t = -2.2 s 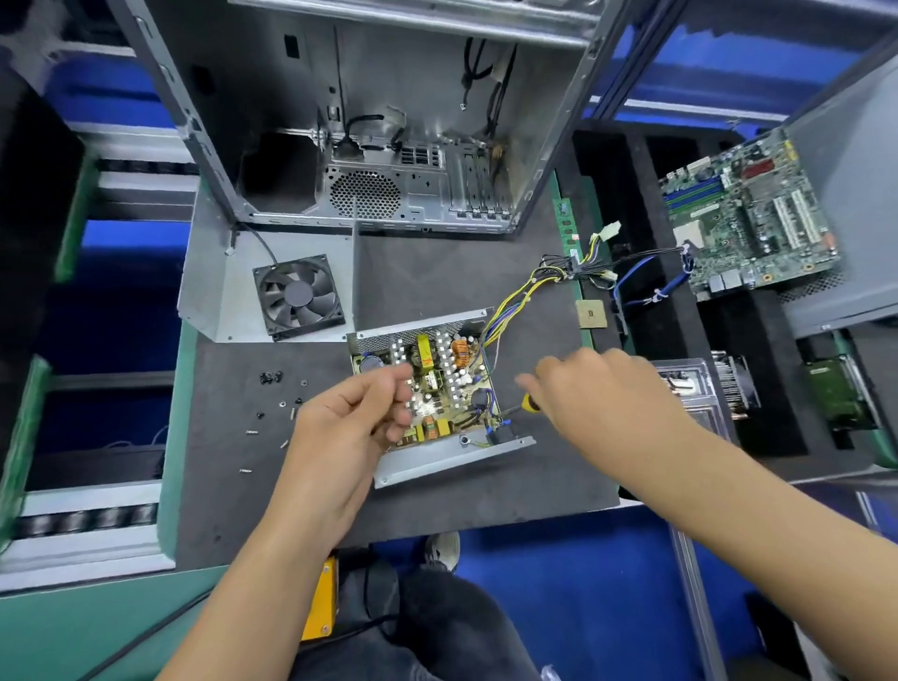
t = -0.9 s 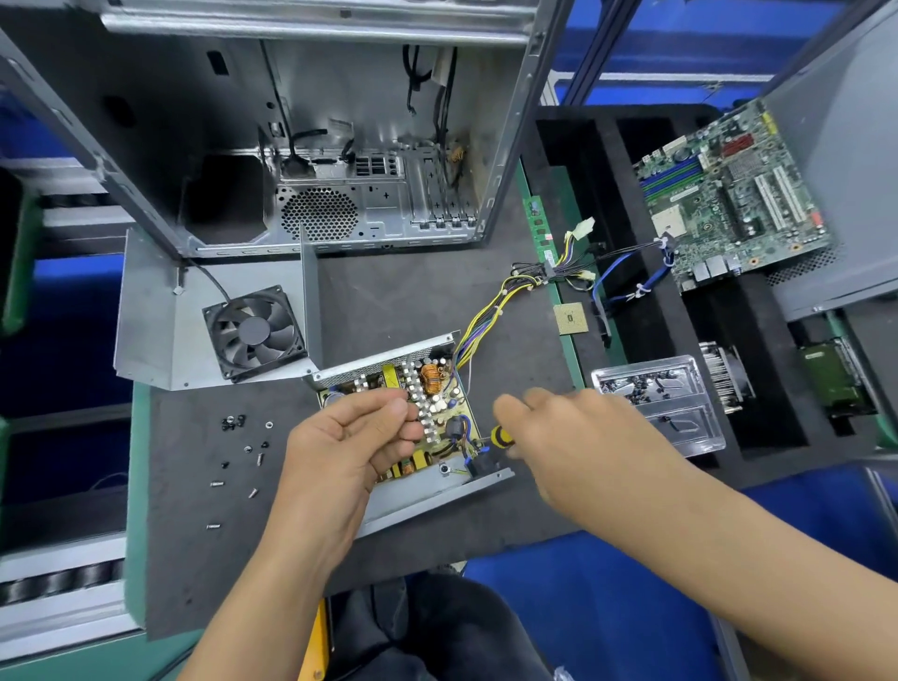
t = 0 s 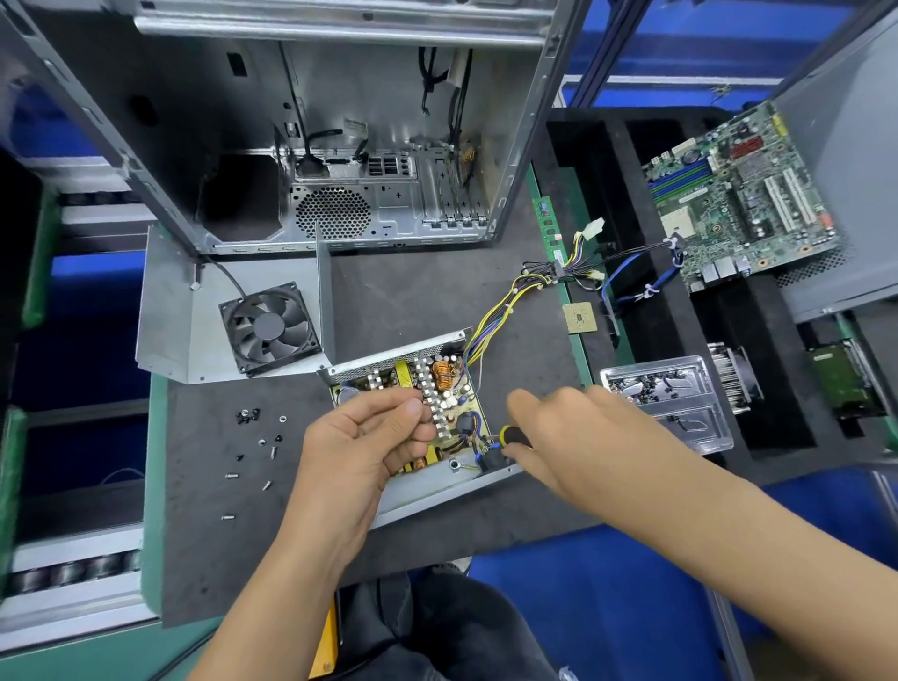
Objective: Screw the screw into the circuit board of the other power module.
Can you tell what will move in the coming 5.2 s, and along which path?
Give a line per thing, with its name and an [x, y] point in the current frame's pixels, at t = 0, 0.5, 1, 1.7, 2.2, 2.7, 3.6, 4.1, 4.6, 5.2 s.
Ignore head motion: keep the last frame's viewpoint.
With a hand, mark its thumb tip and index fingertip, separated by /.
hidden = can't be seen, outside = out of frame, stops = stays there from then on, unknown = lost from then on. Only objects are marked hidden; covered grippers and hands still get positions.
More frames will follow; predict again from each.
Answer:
yellow and black screwdriver: [511, 437] [564, 396] [545, 412] [554, 396] [616, 384] [638, 387] [605, 381] [583, 351] [567, 347] [530, 335]
open power supply module with cables: [425, 424] [425, 424] [425, 424] [425, 424] [425, 424] [427, 429] [413, 436] [409, 438] stops
small screw: hidden hidden [429, 412] [456, 394] [523, 361] [552, 362] [517, 361] [501, 338] [491, 338] [468, 350]
left hand: [418, 408]/[424, 398] [424, 423]/[428, 406] [423, 427]/[426, 407] [452, 403]/[448, 385] [520, 256]/[469, 299] [518, 338]/[492, 339] [483, 323]/[455, 337] [459, 318]/[438, 341] [462, 312]/[437, 344] [438, 321]/[441, 343]
right hand: [502, 430]/[532, 417] [551, 372]/[578, 406] [564, 374]/[586, 428] [555, 376]/[550, 401] [620, 360]/[617, 387] [647, 371]/[634, 387] [606, 362]/[605, 384] [581, 334]/[582, 348] [567, 331]/[562, 344] [511, 324]/[517, 342]

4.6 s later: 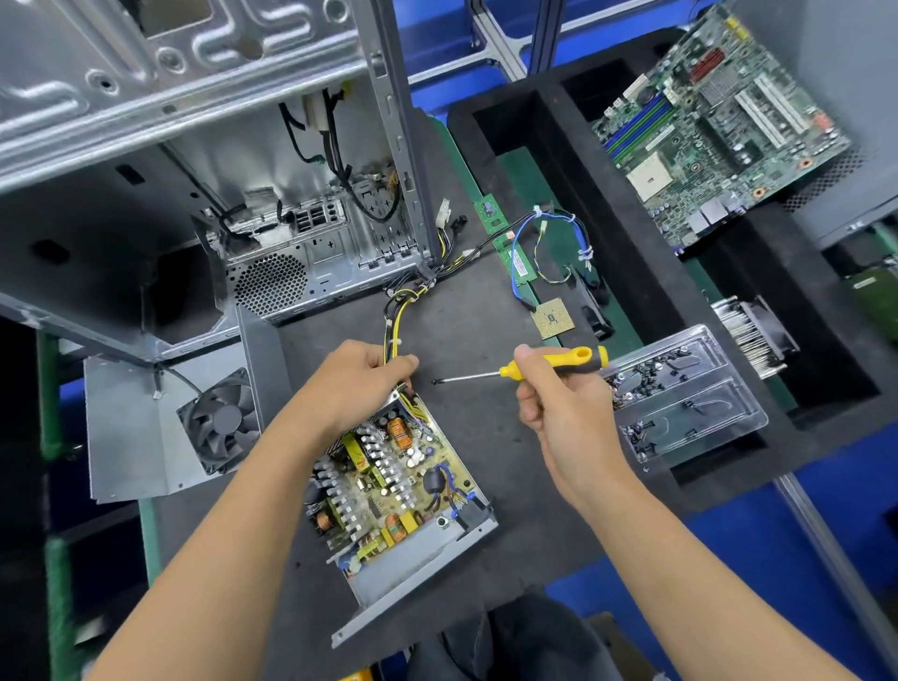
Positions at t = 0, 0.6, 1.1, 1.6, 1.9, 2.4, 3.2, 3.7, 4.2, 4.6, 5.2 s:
yellow and black screwdriver: [522, 368] [479, 366] [471, 366] [419, 359] [413, 388] [427, 380] [424, 376] [423, 387] [419, 394] [413, 393] [423, 397]
small screw: [436, 381] [415, 400] hidden hidden hidden hidden hidden hidden hidden hidden hidden
left hand: [413, 352]/[398, 391] [394, 365]/[403, 388] [397, 365]/[401, 388] [398, 370]/[374, 381] [402, 366]/[374, 381] [401, 361]/[377, 375] [404, 357]/[386, 370] [410, 358]/[384, 375] [405, 359]/[382, 374] [406, 362]/[379, 382] [410, 358]/[371, 381]
right hand: [520, 349]/[515, 367] [454, 360]/[467, 377] [439, 365]/[458, 376] [391, 384]/[404, 334] [409, 360]/[409, 336] [427, 382]/[426, 347] [418, 388]/[424, 348] [398, 379]/[442, 347] [420, 381]/[444, 366] [424, 371]/[425, 369] [421, 385]/[458, 396]

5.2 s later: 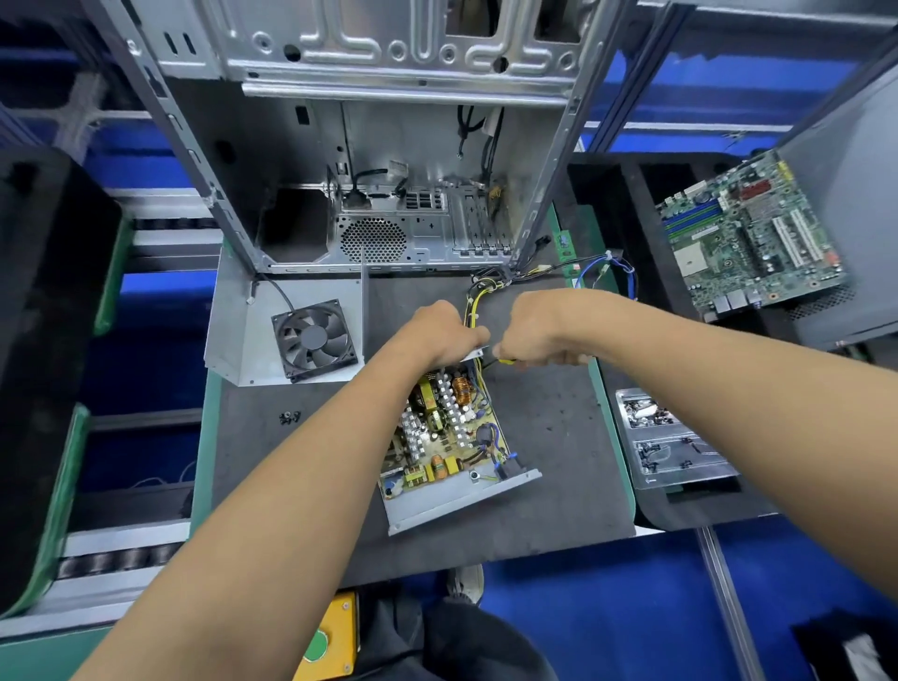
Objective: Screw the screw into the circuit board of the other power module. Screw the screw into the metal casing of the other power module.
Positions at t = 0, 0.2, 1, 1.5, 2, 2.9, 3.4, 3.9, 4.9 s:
yellow and black screwdriver: [505, 361] [499, 358] [545, 351] [568, 383] [573, 395] [547, 442] [567, 423] [565, 358] [554, 354]
left hand: [483, 336]/[451, 342] [483, 339]/[446, 341] [322, 262]/[348, 307] [299, 419]/[297, 406] [298, 413]/[297, 411] [318, 465]/[321, 468] [407, 492]/[378, 534] [380, 387]/[389, 429] [375, 395]/[396, 374]
right hand: [507, 351]/[535, 368] [496, 354]/[498, 332] [531, 331]/[580, 360] [572, 365]/[565, 403] [586, 378]/[566, 411] [511, 492]/[514, 458] [520, 470]/[563, 463] [514, 412]/[557, 394] [509, 388]/[542, 396]

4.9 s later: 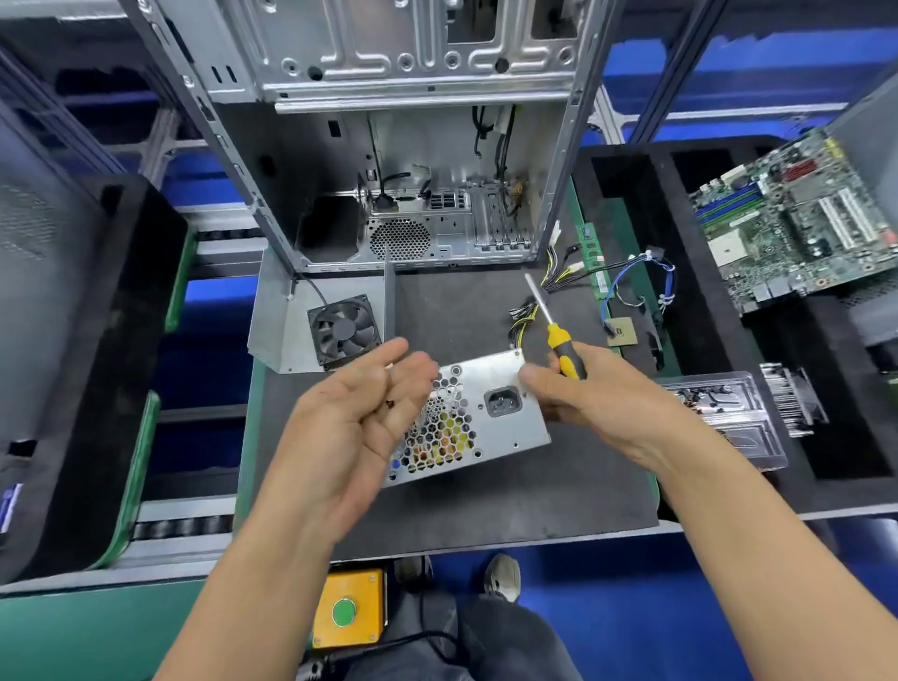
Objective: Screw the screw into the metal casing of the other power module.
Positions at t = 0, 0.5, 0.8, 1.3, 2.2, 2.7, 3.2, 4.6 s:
yellow and black screwdriver: [558, 336] [562, 364] [564, 366] [622, 349] [591, 370] [518, 369] [546, 363] [643, 442]
small black screw: hidden [488, 409] [499, 413] [538, 384] [532, 394] [526, 389] [521, 385] [524, 391]
left hand: [387, 372]/[405, 353] [481, 383]/[500, 399] [498, 409]/[475, 387] [488, 357]/[454, 373] [486, 397]/[489, 400] [484, 390]/[490, 397] [487, 391]/[490, 396] [514, 379]/[507, 402]
right hand: [514, 369]/[548, 377] [482, 423]/[511, 390] [497, 407]/[531, 408] [544, 387]/[589, 394] [537, 393]/[550, 393] [541, 397]/[547, 390] [523, 383]/[549, 384] [618, 414]/[605, 402]

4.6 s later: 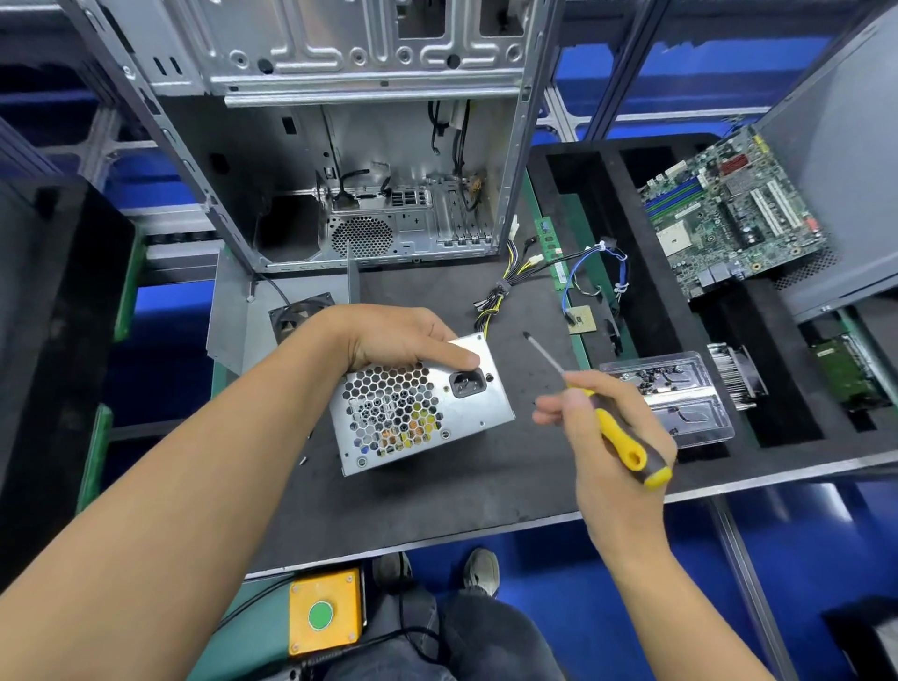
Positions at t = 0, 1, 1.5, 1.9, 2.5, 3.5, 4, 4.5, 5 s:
yellow and black screwdriver: [600, 416] [580, 436] [579, 433] [562, 429] [529, 299] [511, 496] [527, 487] [554, 452] [481, 315]
open power supply module with cables: [420, 403] [422, 402] [422, 402] [422, 401] [423, 397] [413, 388] [416, 394] [411, 394] [371, 393]
left hand: [479, 366]/[474, 390] [493, 377]/[464, 390] [492, 377]/[462, 388] [490, 374]/[461, 389] [486, 369]/[448, 380] [476, 351]/[460, 373] [477, 354]/[466, 375] [472, 350]/[456, 375] [423, 336]/[418, 360]
right hand: [577, 391]/[565, 380] [543, 402]/[527, 413] [540, 399]/[528, 409] [515, 399]/[511, 412] [478, 333]/[537, 223] [501, 433]/[523, 453] [511, 418]/[541, 449] [539, 459]/[554, 439] [467, 325]/[477, 330]

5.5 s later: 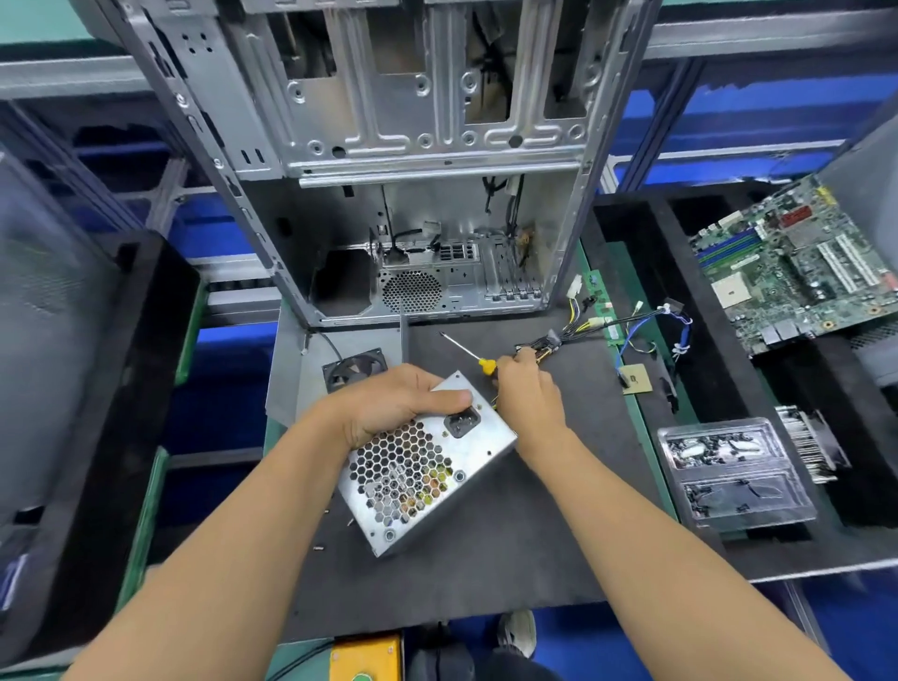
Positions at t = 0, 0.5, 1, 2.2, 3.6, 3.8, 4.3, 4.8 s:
yellow and black screwdriver: [488, 366] [527, 361] [484, 390] [560, 363] [586, 356] [566, 357] [551, 361] [539, 363]
small black screw: hidden [490, 403] hidden [492, 405] [481, 408] [482, 405] [476, 414] [473, 415]
left hand: [472, 400]/[471, 422] [472, 401]/[479, 418] [477, 406]/[478, 406] [492, 406]/[474, 422] [480, 407]/[480, 418] stops
right hand: [509, 382]/[506, 376] [492, 403]/[494, 393] [472, 402]/[498, 403] [539, 370]/[549, 394] [597, 332]/[601, 343] [575, 331]/[576, 344] [558, 334]/[560, 346] [532, 345]/[538, 354]

